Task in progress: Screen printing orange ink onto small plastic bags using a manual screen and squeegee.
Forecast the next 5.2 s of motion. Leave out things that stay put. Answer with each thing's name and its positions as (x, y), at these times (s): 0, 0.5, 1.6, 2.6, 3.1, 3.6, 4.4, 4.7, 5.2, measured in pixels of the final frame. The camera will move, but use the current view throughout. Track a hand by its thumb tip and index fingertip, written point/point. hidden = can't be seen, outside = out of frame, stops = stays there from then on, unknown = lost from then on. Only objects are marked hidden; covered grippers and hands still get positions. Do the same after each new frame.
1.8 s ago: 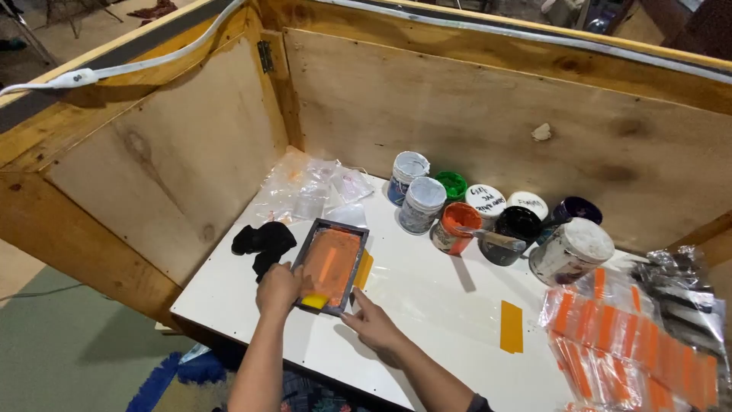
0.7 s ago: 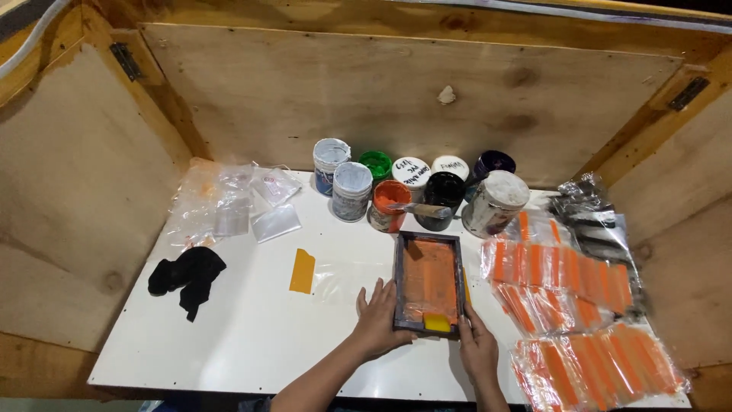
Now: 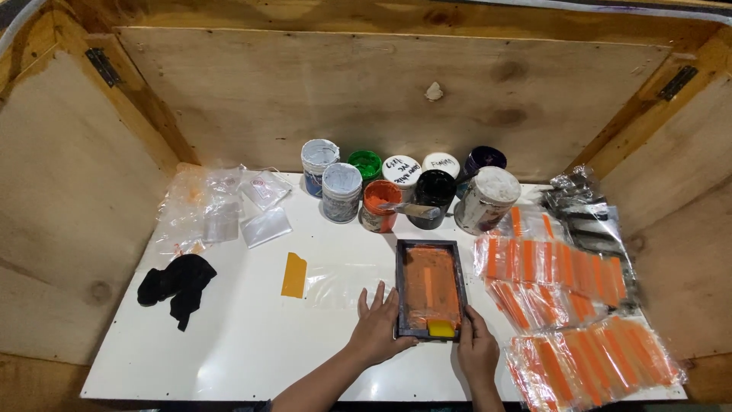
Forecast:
small yellow squeegee: (440, 328) (440, 328) (440, 328) (440, 328) (440, 328) (445, 333) (447, 314) (428, 311) (437, 262)
left hand: (419, 341)/(402, 290) (420, 341)/(403, 291) (413, 296)/(400, 258) (412, 301)/(412, 273) (418, 307)/(413, 273) (415, 334)/(414, 273) (412, 337)/(412, 275) (412, 336)/(411, 275) (415, 337)/(407, 281)
right hand: (466, 322)/(469, 306) (470, 321)/(470, 308) (474, 317)/(475, 305) (472, 322)/(469, 317) (471, 322)/(470, 317) (446, 350)/(443, 326) (446, 318)/(453, 333) (434, 315)/(435, 324) (443, 264)/(441, 257)

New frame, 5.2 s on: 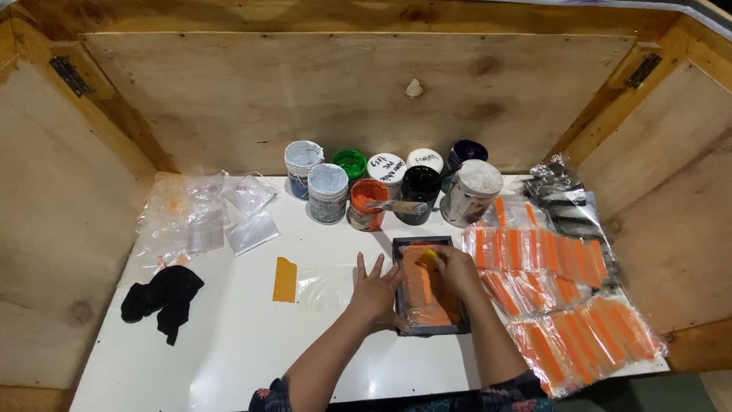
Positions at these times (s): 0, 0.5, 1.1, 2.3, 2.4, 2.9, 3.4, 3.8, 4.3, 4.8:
small yellow squeegee: (430, 256) (422, 263) (429, 292) (418, 248) (417, 250) (426, 306) (428, 310) (426, 310) (426, 309) (431, 256)
right hand: (434, 258)/(432, 251) (422, 281)/(419, 267) (427, 306)/(430, 303) (431, 250)/(427, 254) (429, 252)/(424, 252) (444, 316)/(432, 309) (447, 320)/(435, 315) (447, 322)/(434, 314) (445, 321)/(433, 309) (437, 261)/(429, 262)

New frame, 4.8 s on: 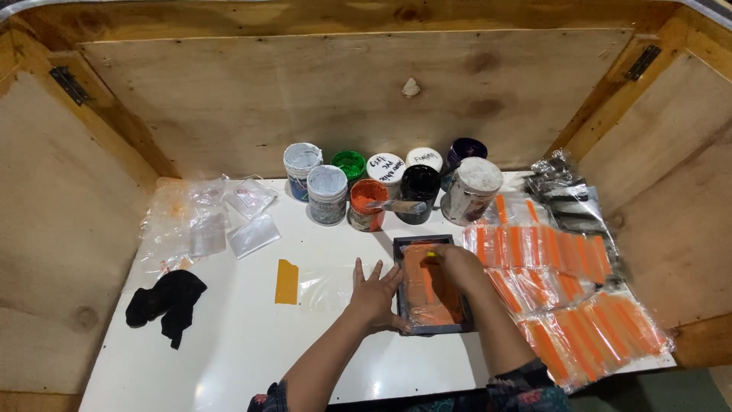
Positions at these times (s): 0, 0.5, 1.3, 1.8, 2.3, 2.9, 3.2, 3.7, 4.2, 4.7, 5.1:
small yellow squeegee: (431, 255) (423, 251) (420, 253) (424, 287) (435, 307) (422, 251) (422, 268) (428, 303) (422, 259) (430, 313) (414, 249)
right hand: (437, 260)/(430, 260) (438, 259)/(432, 258) (434, 258)/(427, 258) (439, 292)/(433, 293) (443, 315)/(438, 311) (431, 255)/(426, 260) (426, 270)/(423, 275) (435, 309)/(427, 306) (426, 260)/(424, 267) (447, 321)/(431, 313) (424, 248)/(418, 252)

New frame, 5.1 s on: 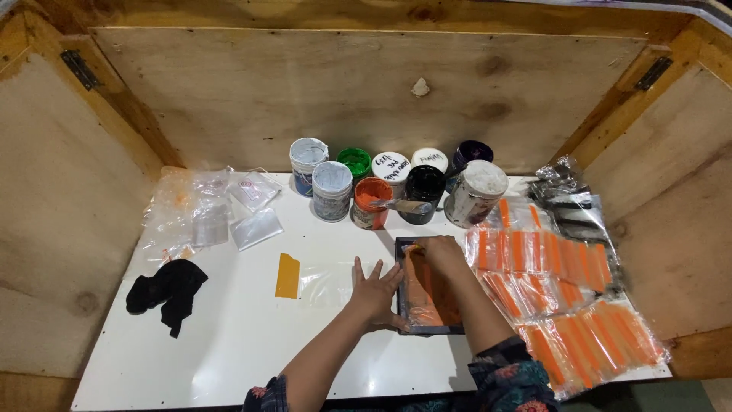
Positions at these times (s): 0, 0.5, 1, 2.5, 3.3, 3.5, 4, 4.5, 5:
small yellow squeegee: (416, 248) (424, 309) (437, 257) (427, 315) (437, 321) stops
left hand: (411, 328)/(402, 273) (414, 329)/(403, 273) (412, 329)/(403, 274) (410, 331)/(405, 270) (388, 281)/(378, 258) (393, 288)/(381, 261) stops
right hand: (426, 248)/(420, 252) (435, 311)/(427, 309) (444, 261)/(436, 261) (441, 323)/(431, 322) (460, 291)/(473, 277) (459, 296)/(470, 282) (456, 302)/(469, 283) (459, 304)/(468, 283) (462, 305)/(469, 282)

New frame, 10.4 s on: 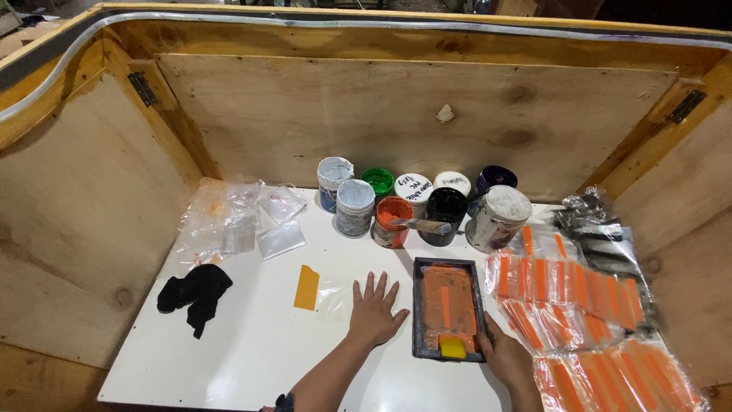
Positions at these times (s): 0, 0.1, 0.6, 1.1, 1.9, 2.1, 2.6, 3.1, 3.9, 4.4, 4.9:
dark-framed printing screen with orange ink: (448, 309) (447, 309) (448, 309) (448, 309) (466, 303) (487, 298) (438, 305) (390, 303) (413, 301) stops
right hand: (477, 334)/(488, 313) (477, 335)/(486, 312) (479, 334)/(485, 312) (480, 334)/(483, 315) (494, 331)/(493, 311) (515, 332)/(513, 314) (472, 334)/(474, 312) (420, 327)/(425, 303) (443, 326)/(447, 306) (443, 330)/(450, 311) (437, 333)/(447, 307)

